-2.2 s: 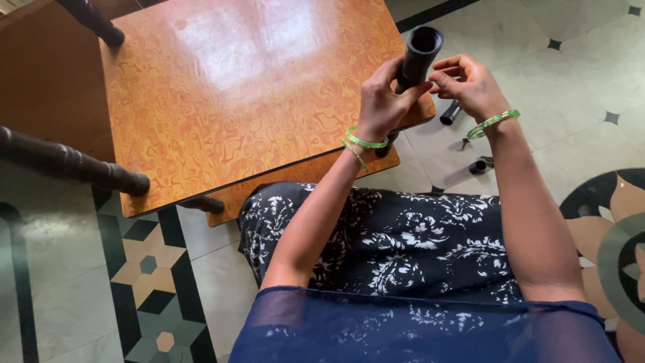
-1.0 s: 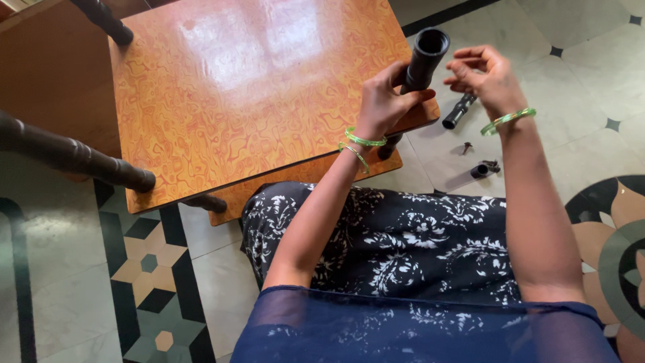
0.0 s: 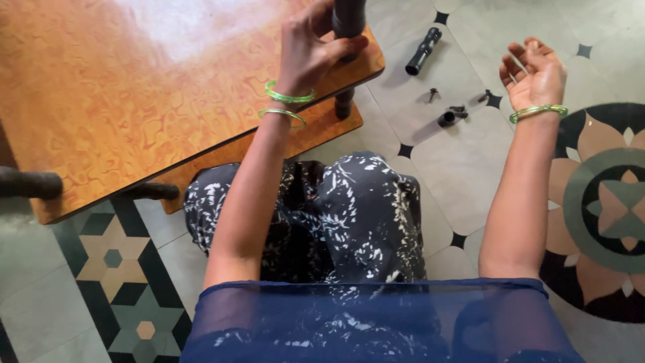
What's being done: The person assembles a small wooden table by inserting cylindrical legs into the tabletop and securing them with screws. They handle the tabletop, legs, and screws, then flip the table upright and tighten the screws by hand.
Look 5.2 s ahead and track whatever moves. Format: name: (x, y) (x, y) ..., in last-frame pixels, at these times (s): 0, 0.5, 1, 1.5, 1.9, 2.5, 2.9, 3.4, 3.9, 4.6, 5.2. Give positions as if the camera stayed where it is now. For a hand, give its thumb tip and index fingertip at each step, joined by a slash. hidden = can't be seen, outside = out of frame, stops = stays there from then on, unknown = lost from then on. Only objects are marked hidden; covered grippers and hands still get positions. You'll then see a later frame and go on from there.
short black threaded connector: (446, 119) (445, 113) (442, 45) outside (256, 31) outside outside outside outside outside outside
left hand: (361, 41)/(349, 15) (349, 46)/(344, 13) (378, 34)/(365, 6) (357, 25)/outside (314, 28)/outside (349, 51)/(329, 10) (354, 39)/outside stops
right hand: (533, 45)/(531, 44) (420, 125)/(439, 100) (438, 45)/(446, 48) (366, 11)/outside (320, 35)/outside outside outside outside outside outside outside

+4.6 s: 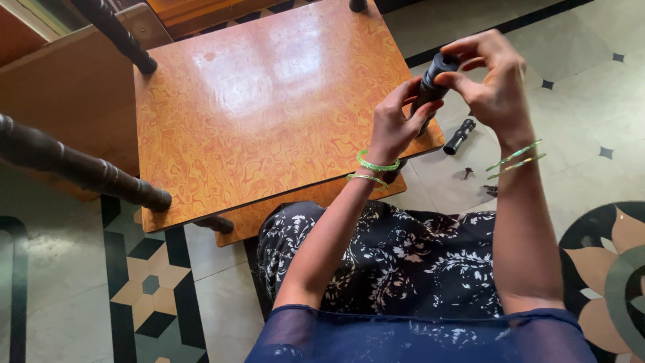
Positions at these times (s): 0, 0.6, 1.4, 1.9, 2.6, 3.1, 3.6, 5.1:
black cylindrical leg segment: (460, 136) (460, 136) (460, 136) (460, 136) (460, 136) (460, 136) (460, 136) (482, 94)
left hand: (437, 105)/(424, 79) (437, 106)/(423, 80) (439, 106)/(426, 80) (441, 104)/(427, 78) (440, 103)/(427, 78) (441, 107)/(427, 81) (400, 88)/(408, 84) (419, 98)/(412, 77)
right hand: (442, 74)/(450, 46) (441, 76)/(456, 45) (439, 75)/(452, 41) (448, 74)/(448, 38) (445, 71)/(466, 39) (453, 79)/(470, 51) (517, 87)/(525, 67) (481, 109)/(472, 105)

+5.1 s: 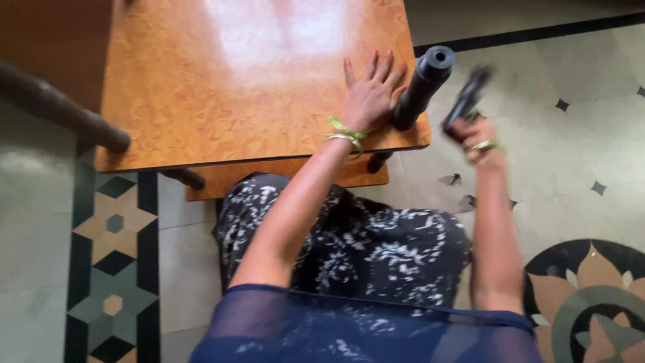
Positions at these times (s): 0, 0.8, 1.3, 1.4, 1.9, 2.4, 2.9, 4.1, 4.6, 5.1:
black cylindrical leg segment: (467, 100) (594, 189) (583, 95) (582, 81) (610, 72) (606, 89) (600, 103) (626, 109) (600, 96) (609, 101)
left hand: (403, 86)/(402, 63) (435, 126)/(440, 120) (437, 126)/(441, 113) (429, 130)/(433, 117) (432, 137)/(435, 120) (446, 115)/(456, 96) (482, 120)/(488, 71) (488, 126)/(495, 86) (485, 123)/(491, 87) (479, 119)/(487, 81)
right hand: (466, 116)/(459, 110) (490, 126)/(529, 86) (468, 109)/(517, 56) (468, 109)/(520, 52) (483, 104)/(516, 59) (491, 99)/(528, 38) (509, 82)/(541, 52) (531, 79)/(552, 50) (496, 86)/(550, 55) (500, 94)/(537, 42)

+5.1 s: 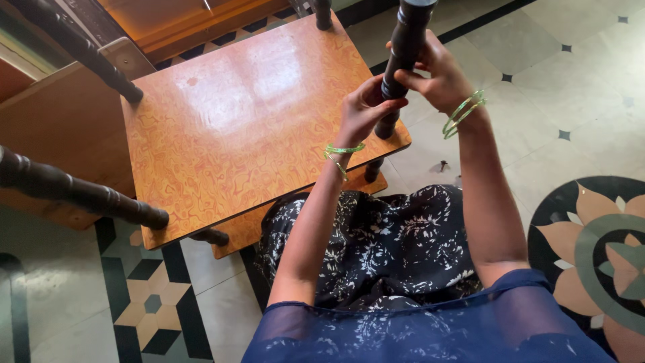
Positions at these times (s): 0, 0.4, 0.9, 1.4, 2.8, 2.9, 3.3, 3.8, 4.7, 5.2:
left hand: (399, 104)/(392, 76) (401, 103)/(395, 75) (400, 104)/(396, 77) (401, 104)/(397, 77) (396, 105)/(391, 78) (396, 106)/(392, 78) (397, 104)/(389, 78) (427, 70)/(410, 61) (429, 52)/(399, 49) (431, 59)/(412, 55)
right hand: (395, 77)/(400, 37) (399, 85)/(407, 44) (396, 84)/(413, 55) (399, 85)/(404, 47) (390, 88)/(400, 55) (395, 91)/(401, 54) (392, 87)/(416, 43) (399, 98)/(396, 95) (397, 102)/(394, 100) (402, 97)/(395, 97)

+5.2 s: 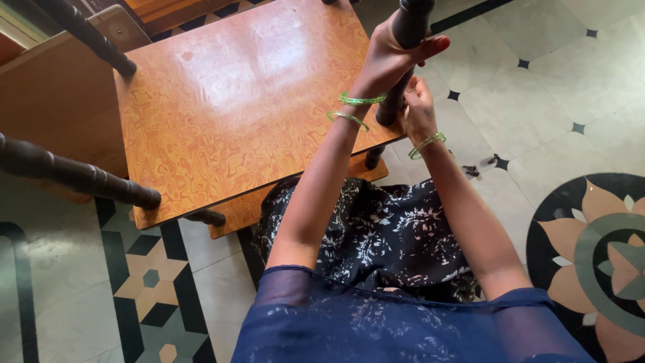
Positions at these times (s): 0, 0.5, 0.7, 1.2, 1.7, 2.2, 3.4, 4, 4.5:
black cylindrical leg segment: (412, 20) (413, 26) (419, 37) (414, 41) (415, 34) (423, 18) (401, 15) outside (435, 8)
small wooden table with black legs: (252, 101) (252, 101) (252, 101) (252, 101) (252, 101) (252, 101) (232, 97) (251, 75) (262, 59)
left hand: (445, 44)/(424, 37) (442, 47)/(420, 35) (434, 79)/(414, 51) (423, 87)/(418, 73) (428, 82)/(408, 53) (445, 46)/(431, 26) (269, 161)/(281, 134) (287, 138)/(299, 110) (293, 127)/(306, 95)
right hand: (409, 81)/(401, 80) (418, 76)/(411, 73) (443, 67)/(433, 63) (449, 68)/(433, 70) (444, 70)/(431, 72) (440, 74)/(428, 76) (371, 80)/(372, 85) (388, 60)/(388, 68) (403, 53)/(405, 61)

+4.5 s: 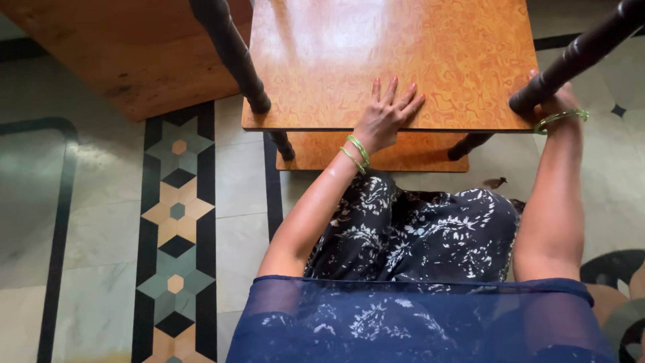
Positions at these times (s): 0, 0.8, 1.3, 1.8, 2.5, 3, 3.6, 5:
black cylindrical leg segment: (603, 38) hidden hidden hidden hidden hidden outside hidden
small wooden table with black legs: (391, 42) (381, 41) (377, 58) (371, 62) outside (360, 23) stops
rectangular wooden panel: (126, 48) (126, 48) (126, 48) (126, 48) (126, 48) (126, 48) (126, 48) (167, 86)
left hand: (393, 121)/(422, 93) (348, 86)/(369, 58) (348, 100)/(364, 63) (356, 94)/(360, 61) (311, 107)/(308, 87) (234, 99)/(227, 88) (158, 121)/(151, 117) (160, 97)/(172, 98)
right hand: (535, 77)/(533, 86) (522, 104)/(541, 86) (504, 100)/(528, 85) (394, 112)/(408, 77) (409, 67)/(421, 56) (302, 101)/(309, 96) (178, 70)/(178, 51) (196, 59)/(193, 57)

